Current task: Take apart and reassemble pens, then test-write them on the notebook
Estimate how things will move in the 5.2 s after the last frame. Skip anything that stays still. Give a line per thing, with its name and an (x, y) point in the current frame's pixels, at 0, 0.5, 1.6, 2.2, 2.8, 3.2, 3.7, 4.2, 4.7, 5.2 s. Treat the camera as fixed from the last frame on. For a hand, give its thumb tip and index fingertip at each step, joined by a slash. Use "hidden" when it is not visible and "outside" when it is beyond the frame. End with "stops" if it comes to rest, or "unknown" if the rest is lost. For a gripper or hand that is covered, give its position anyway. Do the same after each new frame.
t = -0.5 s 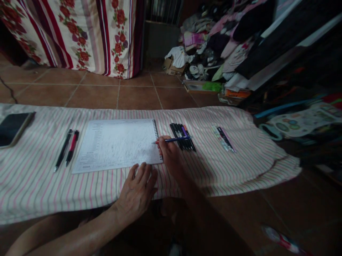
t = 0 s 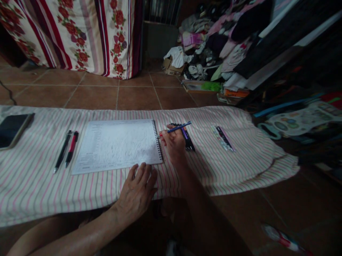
blue pen: (175, 129) (183, 122) (194, 135) (191, 135) stops
left hand: (154, 186)/(157, 172) (154, 187)/(157, 172) (153, 187)/(156, 173) (154, 187)/(157, 173) (154, 187)/(157, 173) (154, 187)/(157, 172) (153, 186)/(157, 173) (154, 188)/(156, 172) (112, 161)/(113, 154) (62, 151)/(62, 150)
right hand: (163, 130)/(166, 127) (180, 126)/(174, 127) (195, 140)/(196, 139) (193, 140)/(193, 139) (192, 140)/(192, 139) (192, 140)/(193, 139) (193, 138)/(193, 137) (148, 140)/(146, 138) (143, 141)/(142, 140) (139, 136)/(138, 134)

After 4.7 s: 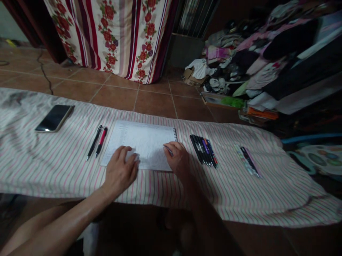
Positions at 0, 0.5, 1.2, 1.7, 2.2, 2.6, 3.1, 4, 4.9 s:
left hand: (137, 162)/(137, 155) (96, 143)/(94, 142) (113, 148)/(111, 141) (134, 155)/(121, 141) (134, 155)/(121, 141) (134, 156)/(122, 141) (135, 155)/(121, 141) stops
right hand: (165, 148)/(163, 147) (162, 142)/(160, 141) (168, 141)/(166, 139) (168, 145)/(169, 140) (167, 151)/(171, 142) (167, 151)/(170, 142) (168, 149)/(171, 142) (177, 147)/(176, 143) (177, 147)/(177, 142)

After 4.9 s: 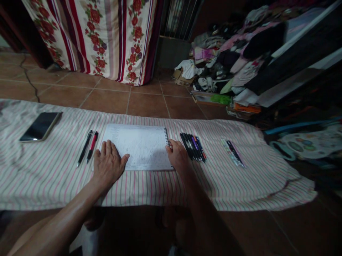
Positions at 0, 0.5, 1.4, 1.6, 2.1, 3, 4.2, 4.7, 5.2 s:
red and black pen: (92, 146) (92, 146) (92, 146) (92, 146) (92, 146) (95, 146) (94, 147) (94, 145) (110, 145)
left hand: (126, 155)/(112, 144) (130, 163)/(125, 148) (121, 165)/(121, 156) (104, 151)/(104, 146) (94, 147)/(91, 145) (94, 147)/(94, 144) (96, 147)/(89, 150) (94, 147)/(88, 150) (111, 146)/(110, 148)
right hand: (168, 146)/(168, 141) (145, 157)/(147, 147) stops

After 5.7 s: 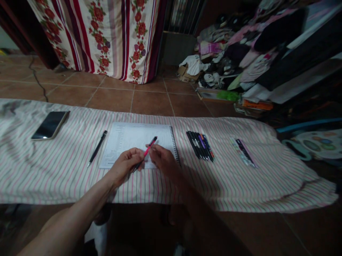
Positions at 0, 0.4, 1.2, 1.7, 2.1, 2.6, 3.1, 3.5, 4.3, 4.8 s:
red and black pen: (146, 153) (165, 147) (176, 144) (170, 150) (162, 151) (142, 153) (137, 150) (138, 152) stops
left hand: (146, 155)/(144, 159) (146, 154)/(148, 158) (151, 171)/(156, 166) (153, 176)/(157, 168) (151, 168)/(156, 163) (142, 149)/(142, 150) (143, 151)/(140, 151) (142, 153)/(141, 154) (141, 155)/(143, 156) (141, 155)/(143, 158)
right hand: (148, 150)/(144, 148) (168, 138)/(161, 145) (172, 139)/(170, 140) (160, 147)/(161, 149) (155, 147)/(152, 144) (142, 155)/(137, 144) (140, 155)/(135, 145) (149, 143)/(147, 144) (148, 143)/(146, 147) (147, 143)/(148, 148)

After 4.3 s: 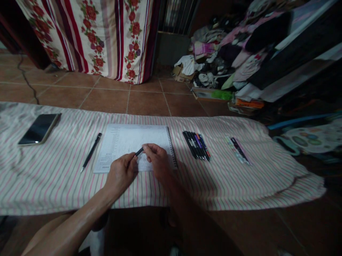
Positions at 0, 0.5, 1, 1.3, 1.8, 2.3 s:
red and black pen: (134, 156) (134, 157) (134, 157) (132, 157) (136, 165) (134, 194)
left hand: (137, 158)/(140, 158) (137, 158)/(139, 161) (136, 158)/(138, 162) (135, 159)/(137, 162) (137, 170)/(139, 160) (130, 208)/(132, 185)
right hand: (144, 145)/(142, 149) (143, 145)/(145, 150) (142, 147)/(143, 150) (143, 147)/(141, 146) (144, 154)/(145, 154) (149, 178)/(152, 178)

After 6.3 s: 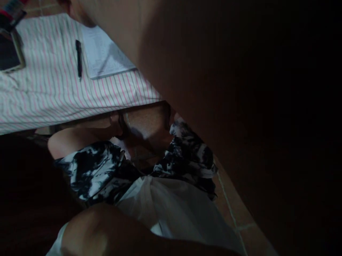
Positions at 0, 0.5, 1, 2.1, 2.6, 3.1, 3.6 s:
red and black pen: hidden hidden (66, 19) (115, 41) (114, 41) (113, 39) (112, 40)

